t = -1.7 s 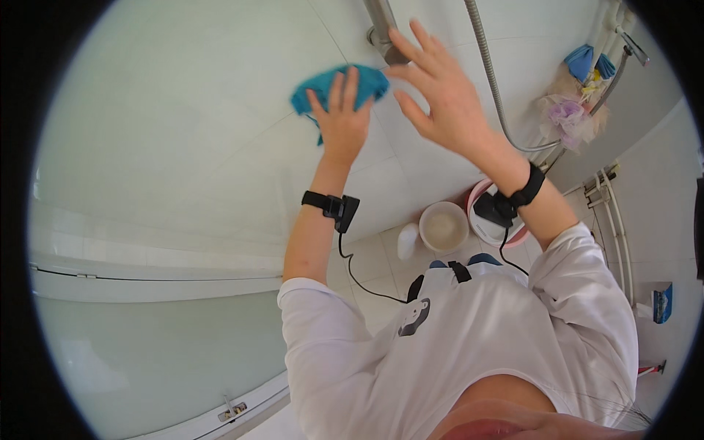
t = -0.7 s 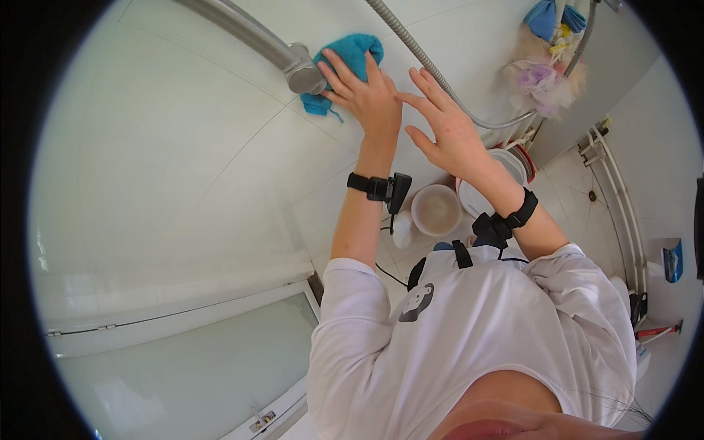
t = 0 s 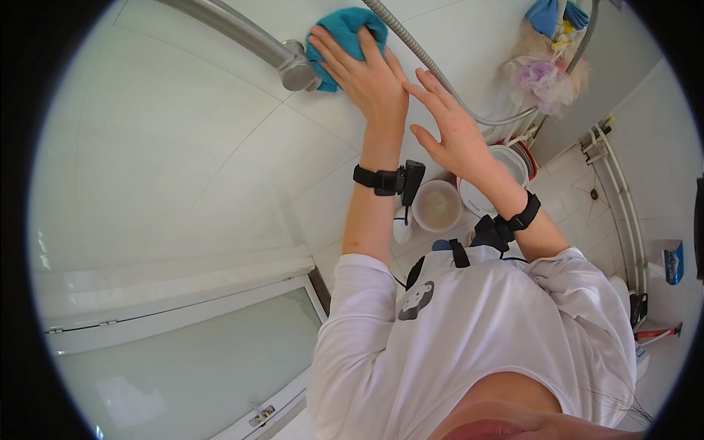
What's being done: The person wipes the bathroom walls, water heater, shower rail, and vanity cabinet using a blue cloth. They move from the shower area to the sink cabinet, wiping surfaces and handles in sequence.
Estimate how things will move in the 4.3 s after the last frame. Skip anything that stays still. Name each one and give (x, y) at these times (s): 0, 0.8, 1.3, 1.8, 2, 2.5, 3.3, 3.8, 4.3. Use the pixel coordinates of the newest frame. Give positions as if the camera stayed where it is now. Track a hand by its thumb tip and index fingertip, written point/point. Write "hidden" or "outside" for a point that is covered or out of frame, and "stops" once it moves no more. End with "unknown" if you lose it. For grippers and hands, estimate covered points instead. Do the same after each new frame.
blue cleaning cloth: (345, 44) (337, 39) (323, 98) (277, 120) (295, 109) (296, 102) outside (126, 28) hidden
left hand: (386, 49)/(362, 27) (377, 40)/(341, 18) (342, 101)/(339, 93) (304, 116)/(279, 102) (318, 120)/(309, 98) (309, 117)/(312, 94) outside (157, 21)/outside unknown
right hand: (417, 125)/(409, 86) (418, 131)/(408, 93) (428, 130)/(420, 96) (413, 140)/(400, 107) (496, 121)/(464, 56) unknown

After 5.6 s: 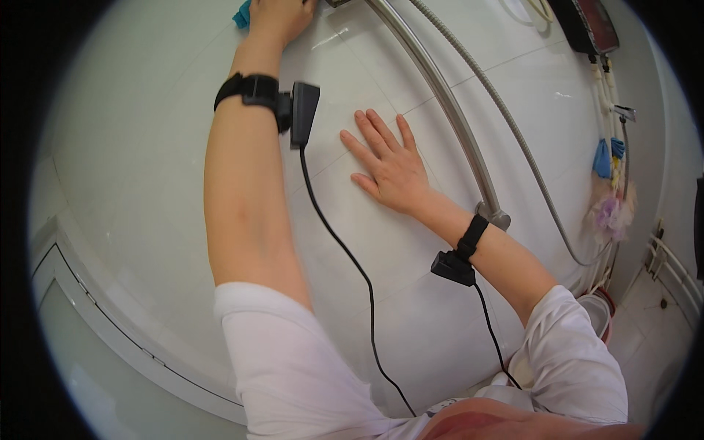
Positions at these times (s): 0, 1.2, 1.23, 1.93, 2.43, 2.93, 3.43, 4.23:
blue cleaning cloth: (244, 14) (319, 213) (311, 207) (372, 168) (318, 115) (171, 191) (144, 223) (200, 296)
left hand: (307, 5)/outside (345, 229)/(342, 221) (336, 221)/(333, 210) (404, 195)/(405, 174) (355, 133)/(349, 111) (186, 165)/(163, 156) (141, 193)/(121, 201) (211, 282)/(189, 277)

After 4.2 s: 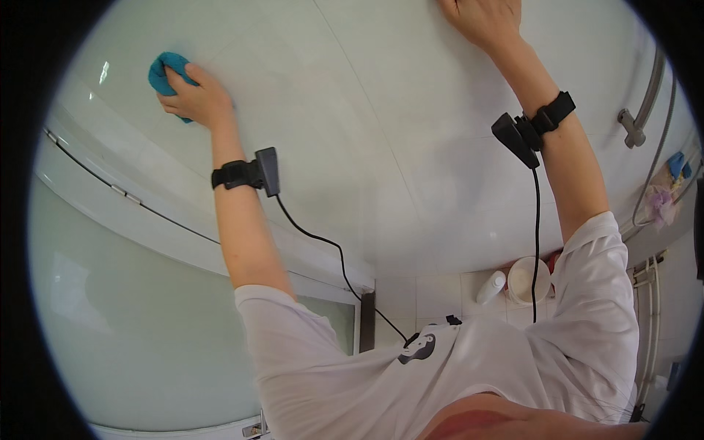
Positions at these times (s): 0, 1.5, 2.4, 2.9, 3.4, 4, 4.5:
blue cleaning cloth: (176, 82) outside (341, 44) (371, 100) (315, 190) (442, 168) (392, 190)
left hand: (193, 63)/(170, 62) outside (391, 49)/(380, 31) (404, 112)/(404, 108) (319, 178)/(297, 180) (468, 179)/(469, 171) (410, 200)/(407, 190)

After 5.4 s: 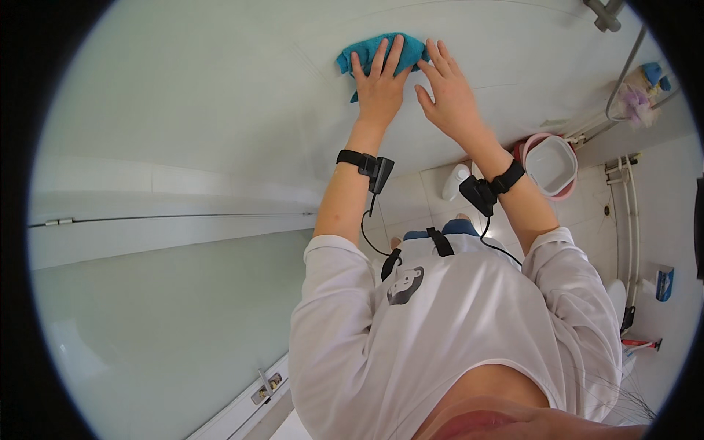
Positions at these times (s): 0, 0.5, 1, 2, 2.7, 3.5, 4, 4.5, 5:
blue cleaning cloth: (382, 56) (332, 81) (306, 122) (388, 66) (446, 96) (386, 109) (330, 127) (320, 142) (392, 125)
left hand: (404, 69)/(411, 62) (350, 90)/(351, 80) (299, 118)/(284, 125) (418, 73)/(406, 51) (452, 107)/(455, 104) (390, 119)/(397, 116) (341, 140)/(346, 133) (331, 142)/(313, 136) (398, 122)/(375, 122)
right hand: (418, 85)/(419, 62) (391, 92)/(380, 62) (380, 92)/(370, 66) (442, 94)/(446, 68) (465, 122)/(474, 103) (452, 113)/(458, 92) (437, 119)/(441, 98) (440, 122)/(443, 101) (443, 127)/(447, 106)

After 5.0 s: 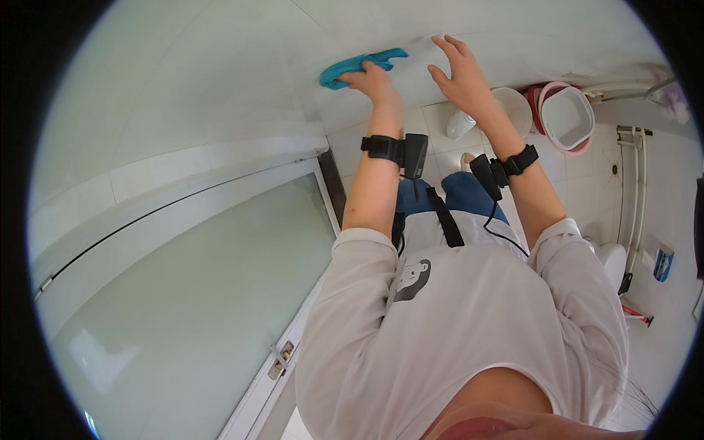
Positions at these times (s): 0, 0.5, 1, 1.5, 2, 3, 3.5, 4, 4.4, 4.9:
blue cleaning cloth: (357, 68) (382, 66) (307, 90) (252, 123) (346, 89) (336, 99) (355, 110) (356, 116) (380, 113) (393, 88)
left hand: (365, 63)/(335, 68) (394, 65)/(359, 65) (316, 90)/(286, 92) (262, 118)/(240, 120) (356, 94)/(353, 84) (350, 100)/(348, 97) (358, 107)/(340, 110) (357, 114)/(342, 116) (372, 110)/(376, 106) (402, 88)/(392, 78)
right hand: (430, 66)/(434, 37) (438, 85)/(435, 56) (414, 82)/(407, 52) (380, 78)/(373, 47) (382, 89)/(374, 72) (377, 70)/(374, 55) (407, 86)/(400, 70) (419, 99)/(413, 86) (417, 103)/(411, 88) (435, 95)/(437, 81)

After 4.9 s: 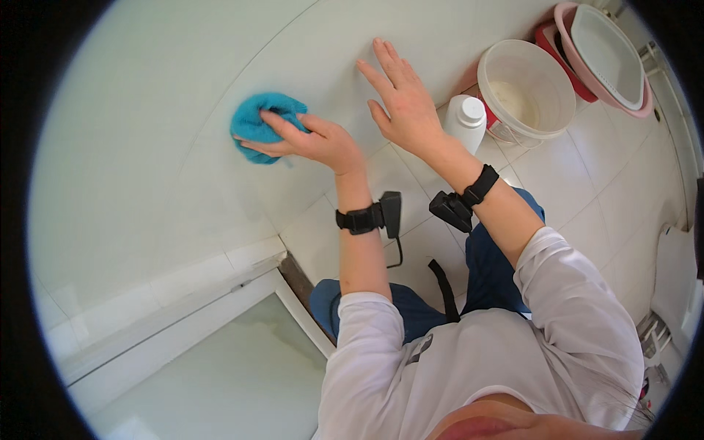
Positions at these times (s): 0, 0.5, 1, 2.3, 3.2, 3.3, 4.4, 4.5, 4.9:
blue cleaning cloth: (268, 125) (345, 79) (347, 69) (285, 104) (320, 151) (320, 150) (304, 166) (295, 159) (295, 76)
left hand: (289, 117)/(253, 107) (360, 91)/(367, 88) (372, 78)/(375, 70) (309, 106)/(317, 98) (328, 162)/(334, 153) (329, 161)/(335, 152) (312, 177)/(316, 172) (305, 171)/(311, 163) (321, 80)/(331, 73)
right hand: (376, 101)/(361, 65) (395, 80)/(391, 43) (398, 79)/(397, 48) (423, 66)/(427, 49) (389, 97)/(394, 82) (388, 97)/(394, 82) (386, 107)/(389, 91) (385, 109)/(389, 94) (381, 94)/(386, 80)

